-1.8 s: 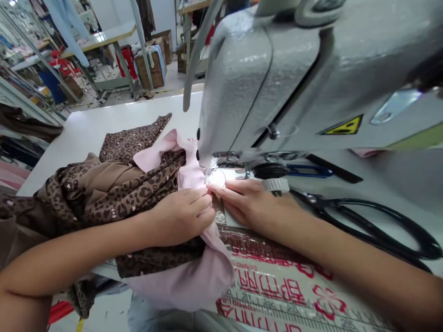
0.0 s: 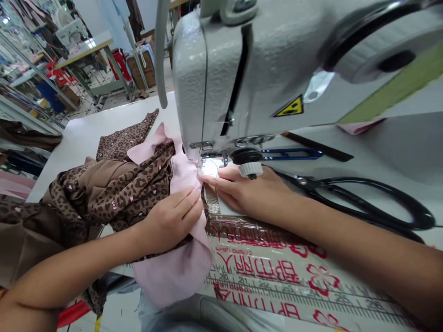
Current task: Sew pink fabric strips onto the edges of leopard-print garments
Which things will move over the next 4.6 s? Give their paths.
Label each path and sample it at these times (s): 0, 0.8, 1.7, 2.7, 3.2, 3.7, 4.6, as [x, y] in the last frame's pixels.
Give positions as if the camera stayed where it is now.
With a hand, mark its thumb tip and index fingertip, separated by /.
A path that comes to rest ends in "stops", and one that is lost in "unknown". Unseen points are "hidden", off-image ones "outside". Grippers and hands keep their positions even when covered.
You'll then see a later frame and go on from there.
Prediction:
pink fabric strip: [187, 183] [188, 185] [188, 184] [183, 176] [186, 192] [177, 185] [184, 182]
brown leopard-print garment: [109, 187] [110, 188] [110, 190] [107, 188] [105, 194] [102, 192] [94, 182]
left hand: [199, 215]/[205, 206] [202, 213]/[200, 214] [205, 213]/[204, 211] [199, 207]/[205, 202] [167, 216]/[168, 220] [164, 202]/[159, 203] [164, 184]/[165, 178]
right hand: [215, 185]/[199, 177] [222, 188]/[210, 181] [217, 211]/[211, 211] [215, 189]/[206, 180] [212, 201]/[199, 196] [192, 207]/[189, 202] [210, 229]/[203, 226]

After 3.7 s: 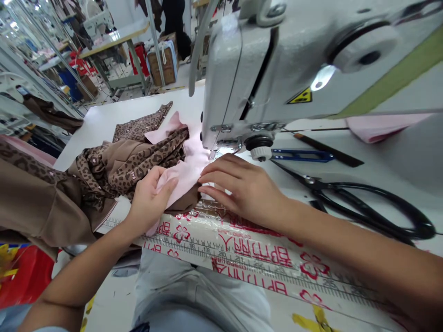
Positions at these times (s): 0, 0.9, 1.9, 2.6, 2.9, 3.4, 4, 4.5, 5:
pink fabric strip: [192, 166] [197, 166] [199, 163] [198, 164] [198, 165] [199, 165] [199, 169] [192, 160] [197, 152]
brown leopard-print garment: [125, 164] [117, 157] [129, 152] [129, 153] [129, 153] [125, 156] [131, 153] [122, 156] [122, 155]
left hand: [178, 179]/[173, 182] [178, 167]/[179, 162] [201, 192]/[205, 194] [202, 188]/[205, 190] [209, 190]/[210, 192] [213, 193]/[212, 194] [208, 216]/[209, 197] [178, 162]/[188, 156] [197, 168]/[201, 164]
right hand: [203, 186]/[201, 183] [217, 207]/[210, 206] [217, 188]/[217, 189] [226, 191]/[215, 186] [226, 189]/[218, 189] [230, 178]/[216, 175] [226, 180]/[210, 176] [205, 180]/[202, 175] [205, 173]/[204, 175]

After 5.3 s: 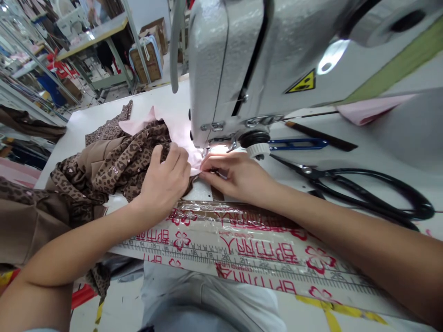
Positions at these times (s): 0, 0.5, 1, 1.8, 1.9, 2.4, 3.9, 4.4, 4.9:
pink fabric strip: [190, 155] [185, 147] [187, 152] [187, 152] [187, 156] [188, 167] [187, 162] stops
left hand: [182, 171]/[187, 167] [182, 166]/[183, 162] [186, 174]/[182, 174] [192, 173]/[184, 175] [192, 171]/[186, 174] [195, 200]/[200, 197] [196, 195]/[197, 195] [196, 195]/[200, 193] [199, 196]/[201, 192]
right hand: [200, 174]/[200, 176] [199, 173]/[199, 174] [200, 175]/[201, 176] [200, 170]/[198, 171] [203, 170]/[200, 174] [225, 175]/[215, 174] [211, 182]/[202, 183] [217, 184]/[205, 183] [219, 184]/[204, 179]

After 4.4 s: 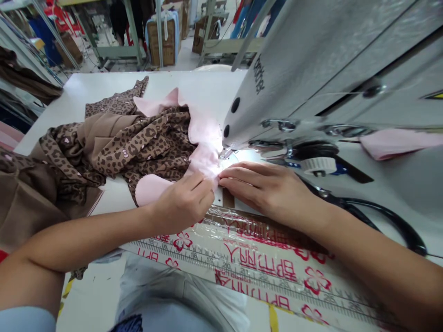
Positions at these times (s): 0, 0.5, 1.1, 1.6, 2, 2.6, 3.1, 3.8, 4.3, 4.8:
pink fabric strip: [205, 157] [206, 156] [206, 158] [206, 161] [208, 150] [207, 141] [207, 142] [207, 146] [208, 159] [210, 149]
brown leopard-print garment: [119, 148] [118, 147] [123, 150] [123, 145] [121, 141] [119, 147] [121, 147] [120, 149] [130, 140] [128, 135]
left hand: [208, 195]/[210, 194] [214, 198]/[213, 193] [226, 205]/[223, 198] [215, 221]/[219, 211] [212, 176]/[218, 169] [210, 178]/[220, 166] [214, 180]/[222, 168] [215, 177]/[221, 167] [201, 202]/[208, 202] [206, 178]/[207, 172]
right hand: [231, 187]/[217, 183] [233, 187]/[217, 179] [247, 184]/[226, 179] [241, 187]/[222, 179] [243, 187]/[222, 177] [245, 189]/[222, 177] [243, 191]/[223, 179] [242, 188]/[223, 175] [241, 182]/[227, 171] [227, 170]/[219, 167]

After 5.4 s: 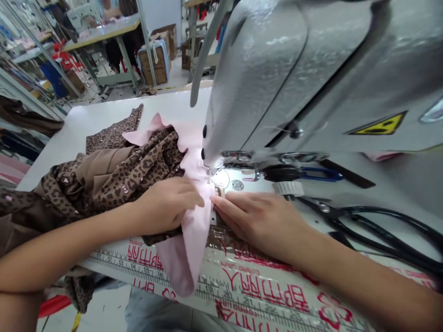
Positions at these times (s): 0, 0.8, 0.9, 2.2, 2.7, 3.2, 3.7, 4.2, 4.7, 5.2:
pink fabric strip: [197, 180] [196, 168] [195, 166] [199, 176] [195, 163] [194, 173] [197, 164] [195, 173] [196, 176] [199, 172]
brown leopard-print garment: [116, 184] [118, 178] [115, 173] [113, 173] [116, 176] [106, 173] [114, 170] [114, 174] [117, 171] [119, 172]
left hand: [199, 205]/[206, 210] [205, 195]/[214, 188] [204, 194]/[214, 187] [190, 213]/[191, 209] [223, 232]/[228, 218] [172, 171]/[182, 174] [202, 189]/[197, 191] [216, 208]/[202, 205] [199, 217]/[199, 215] [211, 221]/[212, 216]
right hand: [225, 209]/[215, 203] [230, 208]/[214, 197] [229, 207]/[213, 195] [221, 200]/[217, 200] [219, 192]/[217, 193] [215, 193]/[214, 195] [214, 194]/[211, 192] [220, 205]/[215, 205] [220, 213]/[214, 209] [225, 208]/[213, 198]

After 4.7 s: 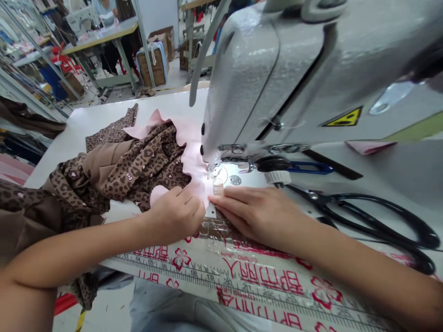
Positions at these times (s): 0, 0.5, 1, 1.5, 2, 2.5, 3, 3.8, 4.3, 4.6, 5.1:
pink fabric strip: [195, 172] [197, 169] [192, 163] [195, 167] [196, 163] [192, 163] [194, 166] [184, 186] [196, 181] [192, 175] [174, 196]
brown leopard-print garment: [119, 171] [121, 171] [119, 171] [121, 171] [121, 172] [121, 167] [118, 159] [115, 177] [116, 179] [116, 177] [98, 195]
left hand: [199, 210]/[199, 208] [210, 214]/[211, 209] [214, 208]/[214, 202] [209, 217]/[215, 205] [211, 208]/[213, 202] [211, 206]/[216, 196] [212, 195]/[216, 183] [165, 268]/[175, 259] outside [202, 256]/[193, 211] [145, 299]/[152, 266]
right hand: [219, 205]/[213, 202] [224, 200]/[212, 193] [228, 196]/[212, 186] [226, 201]/[217, 199] [226, 197]/[214, 190] [228, 193]/[214, 184] [222, 204]/[218, 203] [213, 216]/[208, 212] [208, 206]/[209, 204] [215, 203]/[216, 208] [210, 249]/[225, 261]

